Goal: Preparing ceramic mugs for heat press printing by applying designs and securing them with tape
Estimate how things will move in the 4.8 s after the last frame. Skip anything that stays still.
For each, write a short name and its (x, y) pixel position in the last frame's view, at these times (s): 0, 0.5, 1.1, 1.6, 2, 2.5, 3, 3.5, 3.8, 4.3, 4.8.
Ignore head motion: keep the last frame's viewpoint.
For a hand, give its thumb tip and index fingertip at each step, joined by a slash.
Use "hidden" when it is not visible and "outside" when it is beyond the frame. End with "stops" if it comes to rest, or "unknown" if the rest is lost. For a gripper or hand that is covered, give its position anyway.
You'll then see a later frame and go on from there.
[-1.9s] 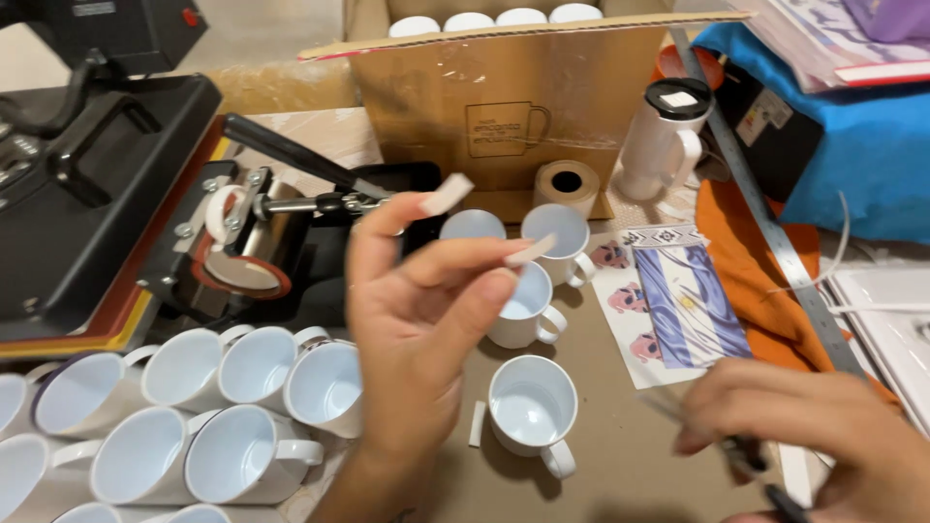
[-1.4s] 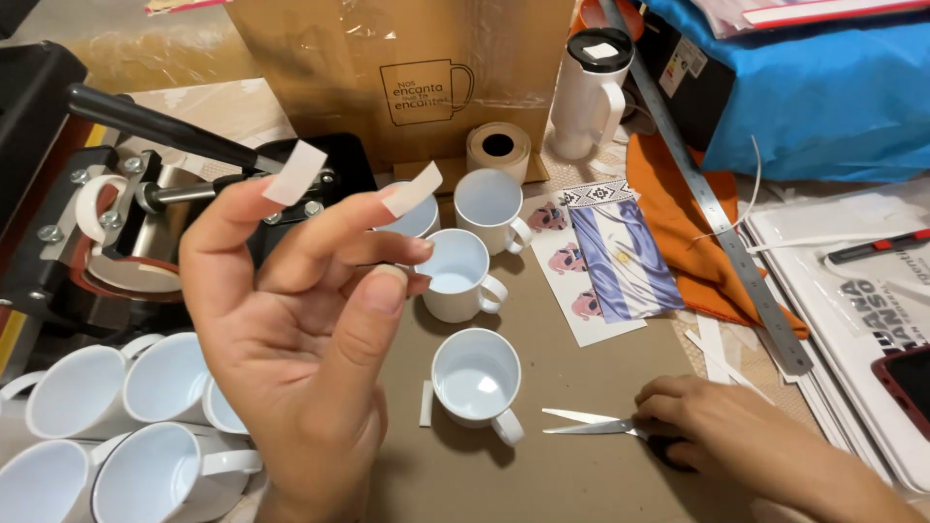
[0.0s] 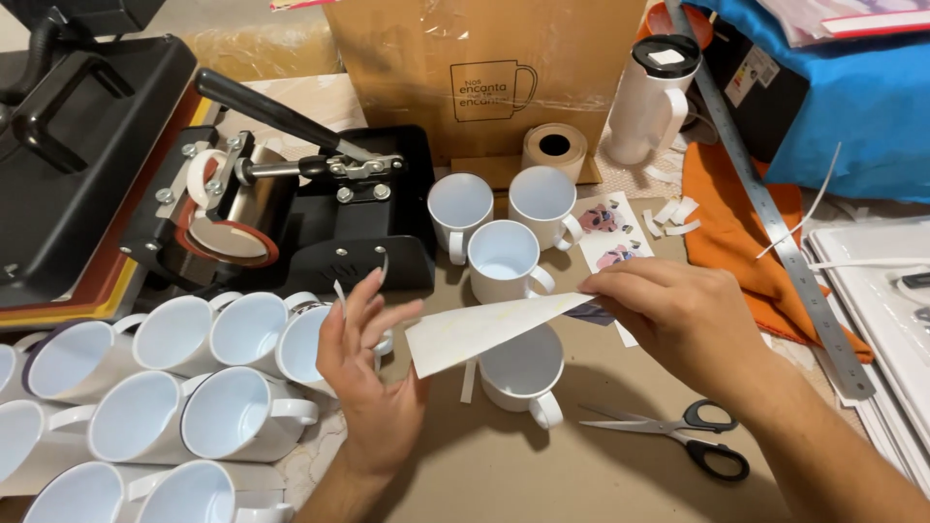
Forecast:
Argentine flag transfer sheet: (497, 328) (498, 315) (525, 292) (513, 308) (507, 303) (503, 306) (503, 287) (515, 302) (514, 310) stops
small piece of tape: (384, 266) (423, 291) (377, 236) (370, 255) (366, 257) (353, 253) (377, 261) (485, 293) (498, 298) (479, 294) hidden
small piece of tape: (340, 291) (389, 307) (271, 242) (269, 268) (269, 271) (264, 274) (293, 282) (447, 370) (462, 314) (427, 275) (447, 269)
left hand: (438, 344)/(338, 308) (445, 364)/(389, 325) (414, 300)/(283, 256) (402, 318)/(277, 278) (399, 318)/(276, 281) (381, 316)/(273, 282) (417, 328)/(301, 291) (459, 356)/(442, 334) (471, 378)/(455, 330) (479, 385)/(425, 280) (495, 395)/(443, 277)
right hand: (601, 296)/(590, 288) (563, 325)/(550, 300) (620, 255)/(627, 216) (649, 254)/(634, 230) (619, 291)/(613, 243) (610, 282)/(612, 240) (596, 298)/(606, 262) (584, 330)/(574, 286) (587, 358)/(555, 306) (564, 332)/(544, 311) (571, 353)/(526, 334)

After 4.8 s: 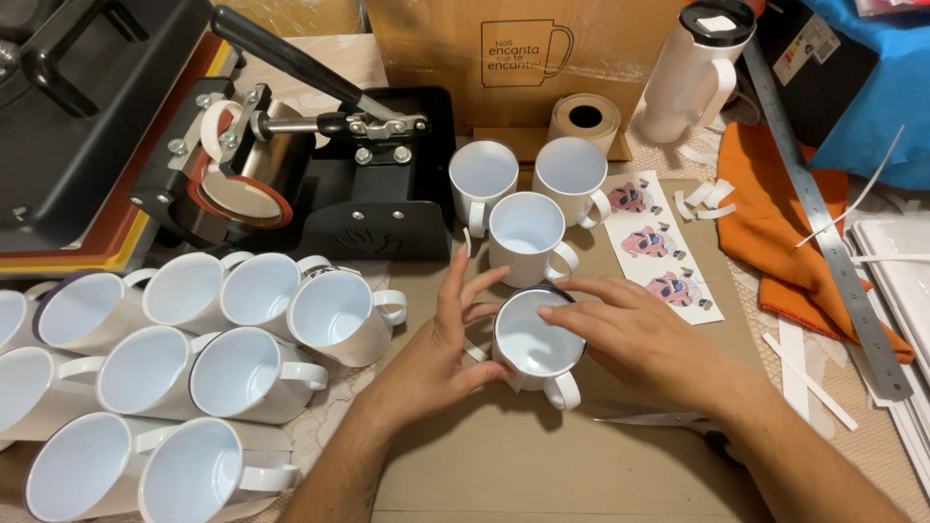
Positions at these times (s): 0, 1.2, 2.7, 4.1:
Argentine flag transfer sheet: (535, 289) (526, 292) (541, 311) (547, 318)
white ceramic mug: (538, 338) (521, 314) (549, 300) (558, 308)
small piece of tape: hidden (510, 241) (522, 268) (535, 283)
small piece of tape: (468, 241) (459, 293) (455, 311) (471, 322)
left hand: (511, 376)/(463, 249) (524, 358)/(452, 291) (542, 381)/(457, 308) (542, 385)/(474, 311)
right hand: (591, 337)/(547, 315) (536, 366)/(556, 286) (583, 379)/(584, 301) (575, 393)/(574, 311)

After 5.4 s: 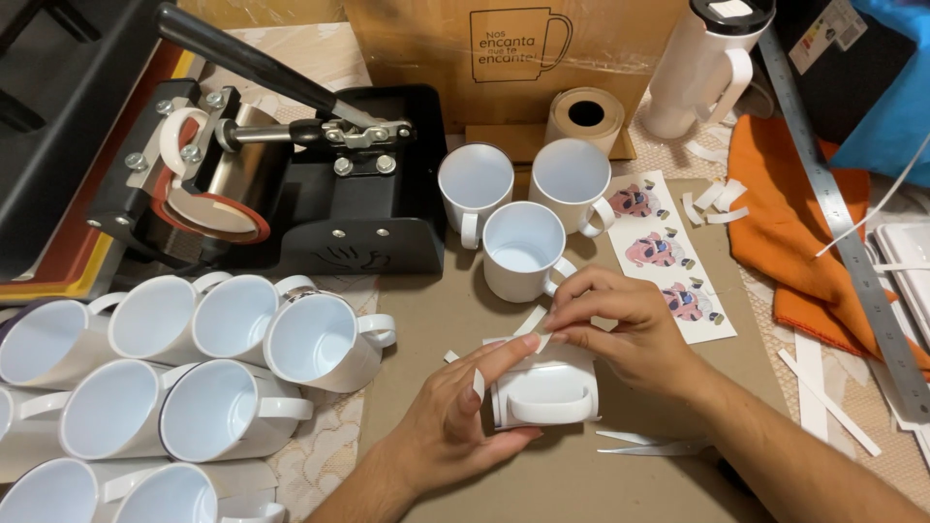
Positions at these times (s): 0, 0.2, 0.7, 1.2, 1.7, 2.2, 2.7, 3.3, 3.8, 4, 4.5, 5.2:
Argentine flag transfer sheet: (541, 353) (542, 351) (531, 380) (524, 369) (520, 372) (522, 371) (526, 380) (540, 384) (543, 376) (542, 376) (549, 352) (524, 492)
white ceramic mug: (543, 385) (544, 382) (534, 354) (527, 350) (525, 349) (526, 347) (528, 352) (537, 352) (539, 349) (539, 350) (552, 369) (549, 463)
small piece of tape: (478, 385) (469, 381) (445, 262) (443, 240) (443, 237) (445, 239) (448, 243) (449, 242) (446, 244) (443, 248) (471, 372) (462, 279)
left hand: (541, 422)/(473, 387) (543, 419)/(469, 379) (532, 390)/(443, 279) (529, 385)/(445, 252) (527, 387)/(442, 249) (528, 388)/(444, 251) (531, 392)/(449, 255) (535, 393)/(450, 255) (533, 389)/(448, 256) (532, 389)/(442, 263) (564, 491)/(470, 398) (514, 505)/(458, 285)
right hand: (555, 330)/(547, 326) (562, 323)/(557, 327) (597, 381)/(600, 392) (584, 358)/(572, 368) (584, 357)/(566, 358) (588, 357)/(572, 358) (548, 354)/(572, 315) (547, 380)/(578, 326) (552, 387)/(549, 340) (557, 381)/(546, 364) (569, 348)/(548, 356) (585, 321)/(576, 318)

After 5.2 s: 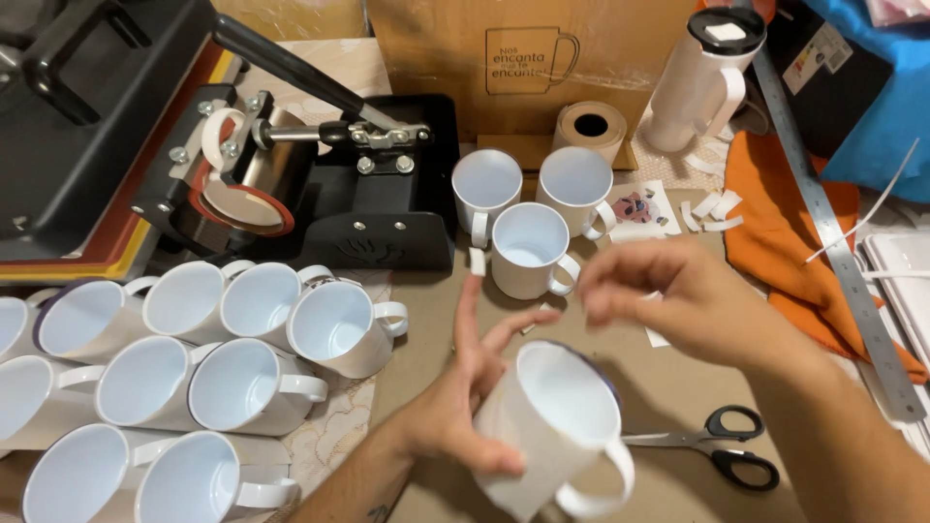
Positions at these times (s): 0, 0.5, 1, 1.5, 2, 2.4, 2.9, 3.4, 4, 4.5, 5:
Argentine flag transfer sheet: (529, 453) (511, 460) (512, 465) (517, 420) (518, 419) (513, 413) (523, 416) (509, 398) (516, 404) (511, 412) (510, 396)
white ceramic mug: (552, 429) (569, 462) (575, 467) (529, 394) (530, 392) (523, 389) (531, 391) (494, 358) (499, 363) (488, 367) (489, 357)
small piece of tape: (477, 261) (532, 299) (531, 293) (570, 397) (565, 388) (561, 376) (559, 373) (558, 405) (544, 397) (534, 404) hidden
left hand: (520, 462)/(472, 270) (511, 502)/(529, 303) (513, 512)/(523, 297) (502, 410)/(466, 264) (515, 425)/(482, 267) (506, 413)/(481, 267) (512, 414)/(490, 274) (494, 411)/(404, 270) (508, 422)/(399, 282) (505, 431)/(387, 282) (509, 415)/(386, 287)
right hand: (587, 304)/(579, 302) (540, 296)/(529, 286) (538, 288)/(543, 301) (583, 428)/(555, 325) (571, 393)/(573, 323) (569, 387)/(569, 310) (549, 386)/(567, 306) (567, 417)/(571, 417) (555, 395)/(559, 404) (543, 390)/(595, 357) (530, 393)/(567, 361)

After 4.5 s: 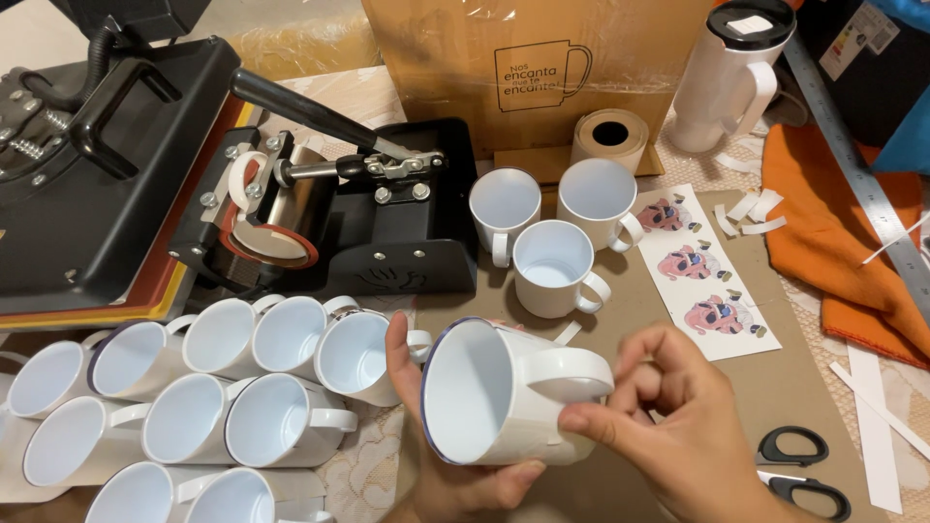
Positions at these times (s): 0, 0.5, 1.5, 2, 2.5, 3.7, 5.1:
Argentine flag transfer sheet: (532, 442) (532, 423) (481, 344) (444, 440) (453, 432) (474, 281) hidden
white ceramic mug: (506, 395) (509, 383) (478, 404) (442, 393) (439, 388) (462, 316) (458, 283)
open cardboard box: (533, 73) (533, 73) (533, 73) (533, 73) (533, 73) (533, 73) outside
left hand: (523, 467)/(399, 313) (529, 447)/(401, 316) (488, 489)/(362, 339) (393, 483)/(307, 392) (485, 432)/(457, 402) (506, 365)/(524, 329) (528, 75)/outside
right hand: (567, 414)/(620, 378) (554, 417)/(591, 382) (545, 406)/(569, 445) (492, 417)/(495, 447) (507, 404)/(507, 369) (620, 353)/(615, 350) outside

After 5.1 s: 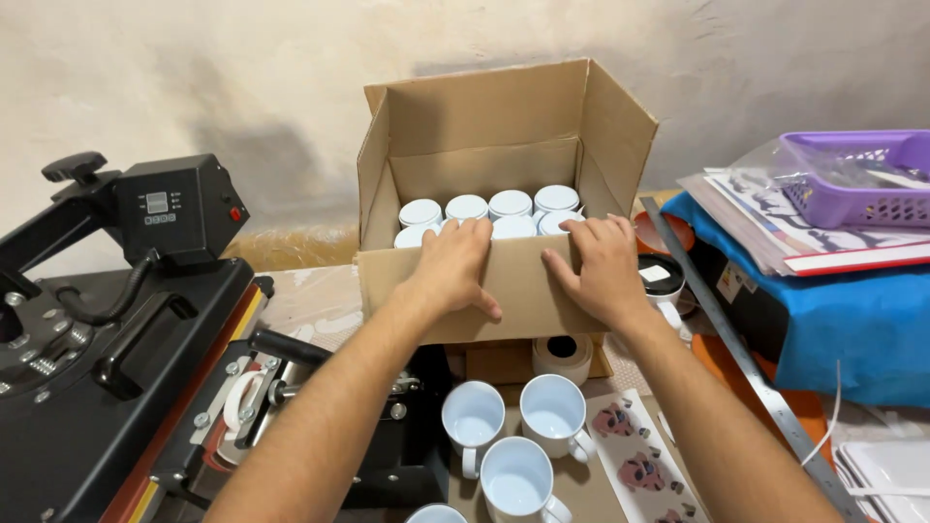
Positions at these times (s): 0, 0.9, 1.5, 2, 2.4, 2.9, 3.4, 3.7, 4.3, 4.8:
white ceramic mug: (561, 224) hidden hidden hidden hidden hidden (586, 228) (580, 227) (582, 206) (577, 184)
left hand: (498, 320)/(485, 245) (580, 229)/(570, 212) (568, 242)/(574, 228) (571, 245)/(584, 226) (565, 242)/(583, 235) (569, 240)/(582, 240) (561, 238)/(579, 232) (544, 237)/(569, 232) (542, 234)/(583, 174) (515, 246)/(530, 131)
right hand: (546, 253)/(561, 229) (601, 256)/(597, 203) (603, 265)/(596, 214) (603, 262)/(596, 208) (604, 258)/(600, 204) (602, 258)/(599, 203) (600, 258)/(598, 203) (599, 257)/(593, 204) (600, 254)/(599, 204) (598, 240)/(594, 201)

